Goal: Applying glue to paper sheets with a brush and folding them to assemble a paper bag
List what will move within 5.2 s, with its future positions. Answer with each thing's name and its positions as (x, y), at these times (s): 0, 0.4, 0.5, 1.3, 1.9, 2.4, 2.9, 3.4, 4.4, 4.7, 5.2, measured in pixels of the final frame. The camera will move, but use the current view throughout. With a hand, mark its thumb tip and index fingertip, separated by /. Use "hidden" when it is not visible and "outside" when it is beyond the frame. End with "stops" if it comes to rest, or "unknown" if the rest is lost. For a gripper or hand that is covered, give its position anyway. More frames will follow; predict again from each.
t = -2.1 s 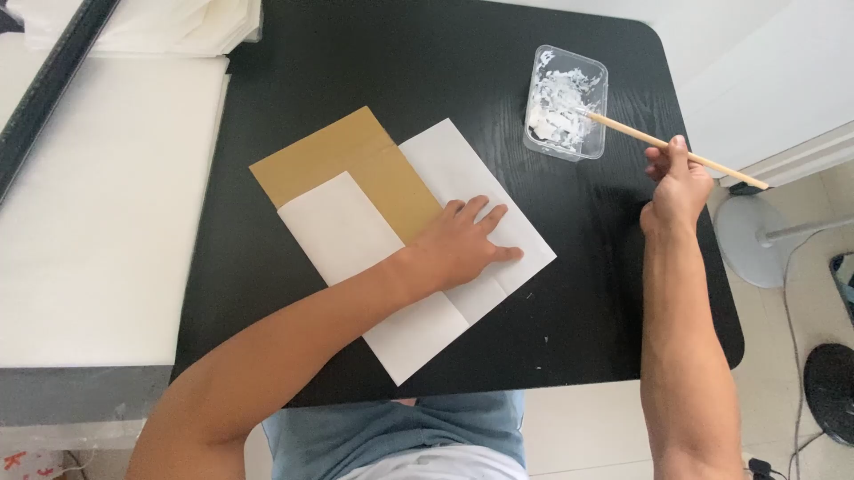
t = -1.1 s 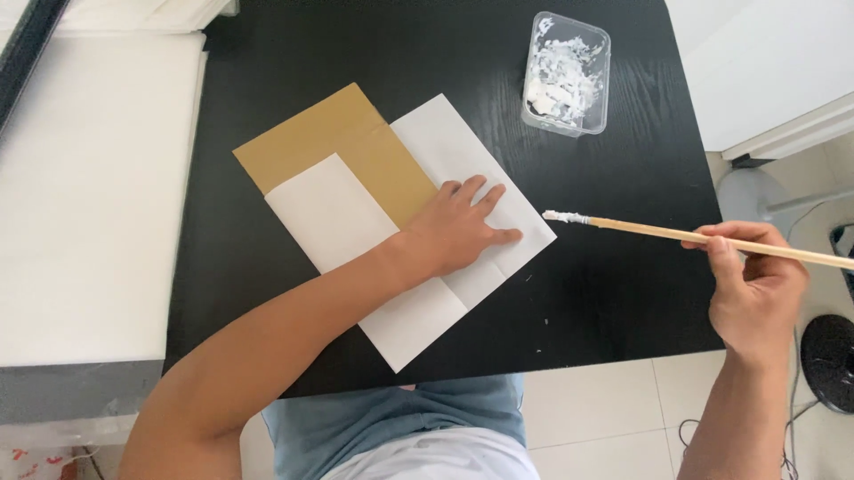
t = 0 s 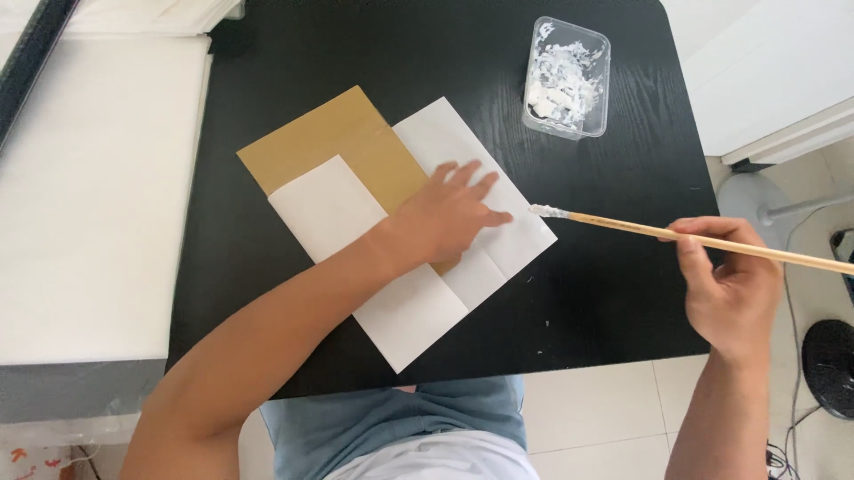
wooden-handled glue brush: (699, 240) (697, 231) (699, 228) (684, 218) (674, 208) (668, 182) (656, 154) (623, 135) (570, 115) (610, 96) (558, 99)
left hand: (458, 228)/(508, 221) (459, 213)/(493, 221) (456, 213)/(491, 222) (459, 217)/(495, 219) (460, 207)/(494, 219) (458, 203)/(493, 220) (459, 205)/(493, 219) (460, 209)/(495, 219) (434, 154)/(447, 168) (426, 154)/(448, 139) (423, 148)/(451, 140)
right hand: (687, 231)/(682, 227) (705, 221)/(699, 220) (709, 219)/(706, 215) (655, 208)/(653, 204) (623, 199)/(621, 190) (632, 165)/(635, 167) (611, 146)/(611, 143) (574, 132)/(575, 126) (537, 118)/(531, 123) (572, 78)/(563, 80) (524, 96)/(516, 94)

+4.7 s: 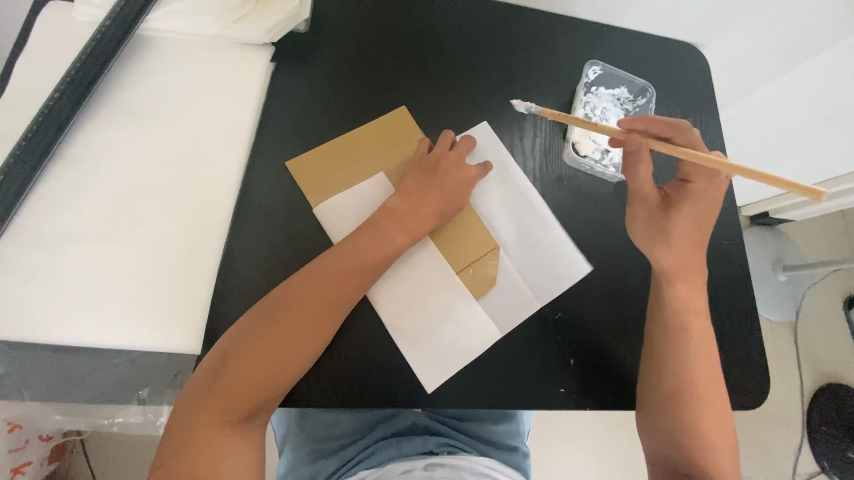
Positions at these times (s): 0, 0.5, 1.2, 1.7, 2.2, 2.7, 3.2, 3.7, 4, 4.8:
wooden-handled glue brush: (669, 149) (612, 144) (585, 173) (638, 164) (603, 166) (598, 175) (624, 196) (666, 229) (695, 251) (747, 232)
left hand: (465, 178)/(487, 165) (465, 173)/(492, 167) (467, 175)/(491, 170) (459, 173)/(492, 164) (463, 175)/(489, 168) (465, 174)/(493, 169) (460, 175)/(490, 168) (454, 183)/(492, 167) (447, 178)/(491, 167) (456, 177)/(492, 165)
right hand: (632, 128)/(622, 129) (578, 137)/(571, 135) (561, 158)/(554, 158) (601, 149)/(602, 147) (564, 153)/(564, 147) (557, 162)/(554, 154) (577, 182)/(575, 178) (616, 222)/(606, 213) (639, 246)/(627, 235) (732, 230)/(729, 224)

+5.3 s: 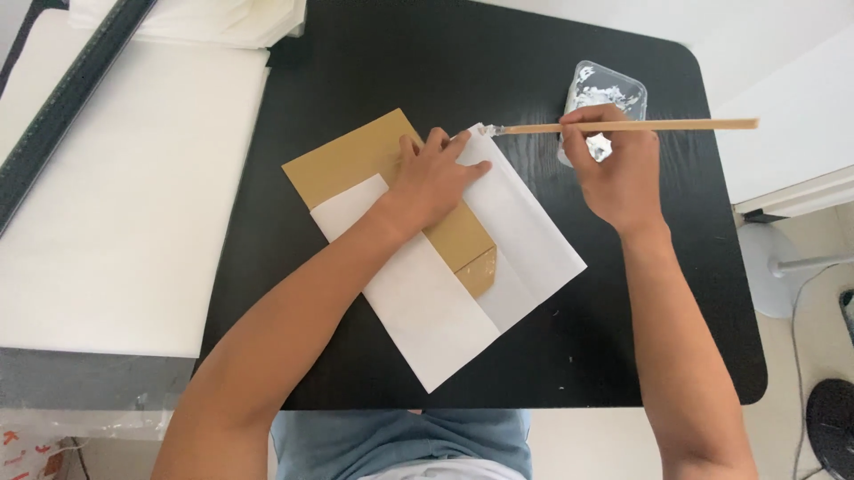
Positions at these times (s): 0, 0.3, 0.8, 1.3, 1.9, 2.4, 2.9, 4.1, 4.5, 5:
wooden-handled glue brush: (619, 125) (616, 135) (629, 127) (623, 121) (597, 130) (612, 135) (616, 149) (700, 226) (725, 259) (729, 252)
left hand: (457, 176)/(483, 170) (458, 175)/(484, 170) (455, 176)/(484, 169) (457, 178)/(485, 170) (456, 176)/(483, 169) (459, 173)/(487, 167) (458, 174)/(485, 171) (454, 194)/(487, 165) (444, 183)/(485, 165) (448, 191)/(485, 163)
right hand: (565, 125)/(562, 123) (561, 134)/(558, 137) (574, 132)/(569, 133) (576, 118)/(567, 121) (560, 129)/(549, 131) (563, 140)/(556, 137) (567, 149)/(558, 152) (629, 227)/(624, 233) (665, 260)/(652, 266) (663, 250)/(653, 257)

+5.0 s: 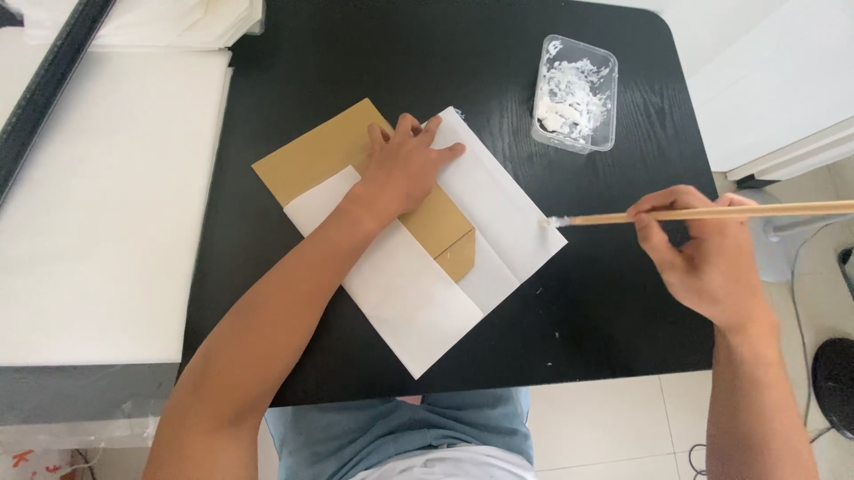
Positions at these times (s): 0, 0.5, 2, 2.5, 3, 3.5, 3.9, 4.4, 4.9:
wooden-handled glue brush: (705, 213) (704, 202) (718, 219) (668, 216) (681, 178) (611, 139) (660, 126) (625, 107) (577, 112)
left hand: (426, 177)/(462, 146) (424, 173)/(464, 147) (415, 157)/(461, 151) (418, 164)/(463, 148) (421, 165)/(462, 148) (434, 162)/(460, 151) (416, 163)/(462, 147) (432, 162)/(458, 150) (433, 164)/(461, 152)
right hand: (640, 217)/(631, 225) (635, 205)/(628, 209) (685, 213)/(682, 219) (602, 207)/(600, 198) (617, 170)/(613, 170) (550, 143)/(546, 140) (590, 134)/(588, 142) (557, 124)/(551, 129) (523, 112)/(518, 113)

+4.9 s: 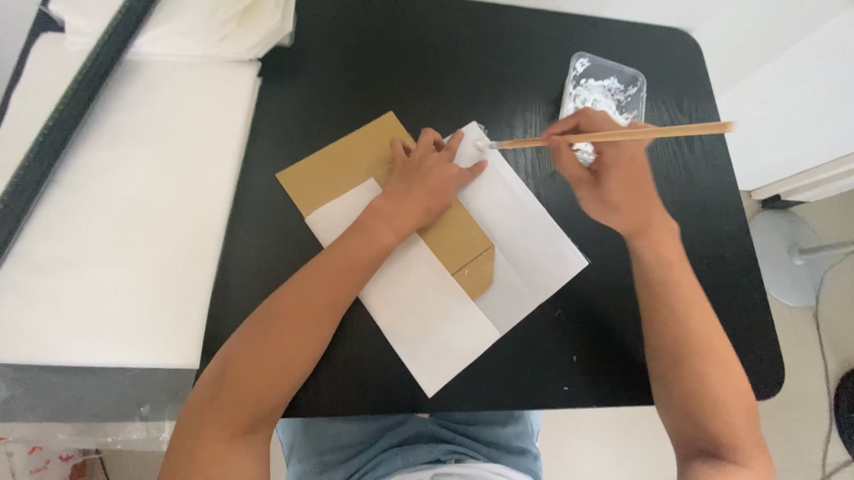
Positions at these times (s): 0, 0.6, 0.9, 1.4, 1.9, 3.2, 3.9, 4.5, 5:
wooden-handled glue brush: (606, 136) (734, 247) (763, 273) (696, 197) (630, 203) stops
white folded paper sheet: (439, 273) (439, 273) (439, 273) (439, 273) (439, 273) (443, 271) (451, 266) (453, 263) (454, 258)
left hand: (454, 180)/(482, 169) (430, 173)/(482, 164) (433, 175)/(483, 164) (453, 156)/(492, 143) (366, 273)/(378, 269) (348, 269)/(365, 268) (360, 278)/(387, 278) (361, 279)/(390, 277) (362, 277)/(400, 275)
right hand: (549, 134)/(544, 135) (645, 241)/(639, 244) (684, 269)/(677, 276) (671, 187)/(657, 172) (737, 261)/(741, 212) (601, 233)/(586, 205) (539, 167)/(539, 172) (537, 166)/(543, 167) (533, 173)/(538, 170)

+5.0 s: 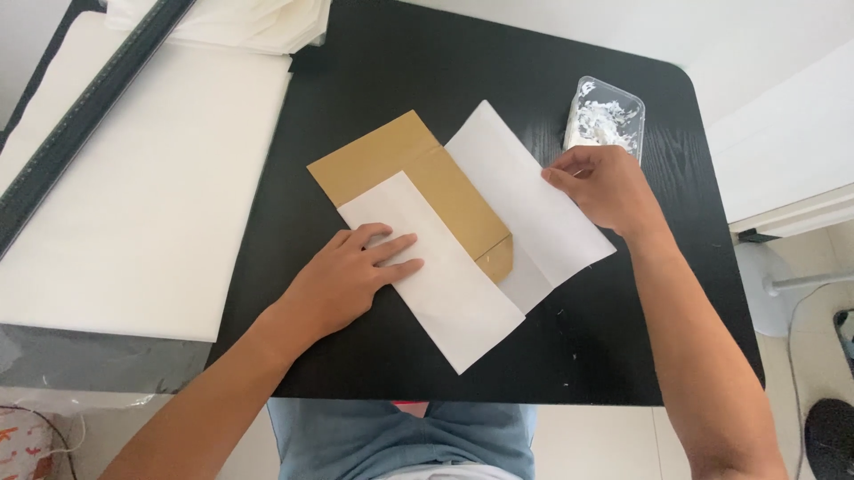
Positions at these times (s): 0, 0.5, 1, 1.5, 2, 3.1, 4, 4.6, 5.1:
white folded paper sheet: (468, 253) (456, 248) (447, 250) (447, 249) (447, 249) (454, 257) (419, 251) stops
brown cardboard template: (419, 173) (419, 173) (419, 173) (419, 173) (419, 173) (367, 155) (382, 142) (389, 143) (389, 143)
left hand: (380, 266)/(415, 268) (419, 292)/(434, 264) (425, 287)/(436, 258) (424, 288)/(436, 260) (424, 288)/(435, 260) (420, 285)/(432, 260) (413, 242)/(424, 211) (445, 356)/(450, 329) (409, 197)/(394, 160)
right hand: (548, 178)/(551, 176) (487, 207)/(490, 203) (462, 224)/(457, 222) (462, 230)/(460, 234) (460, 235)/(458, 240) (423, 195)/(406, 173) (433, 199)/(415, 172) (432, 199)/(414, 174) (431, 199)/(422, 153)

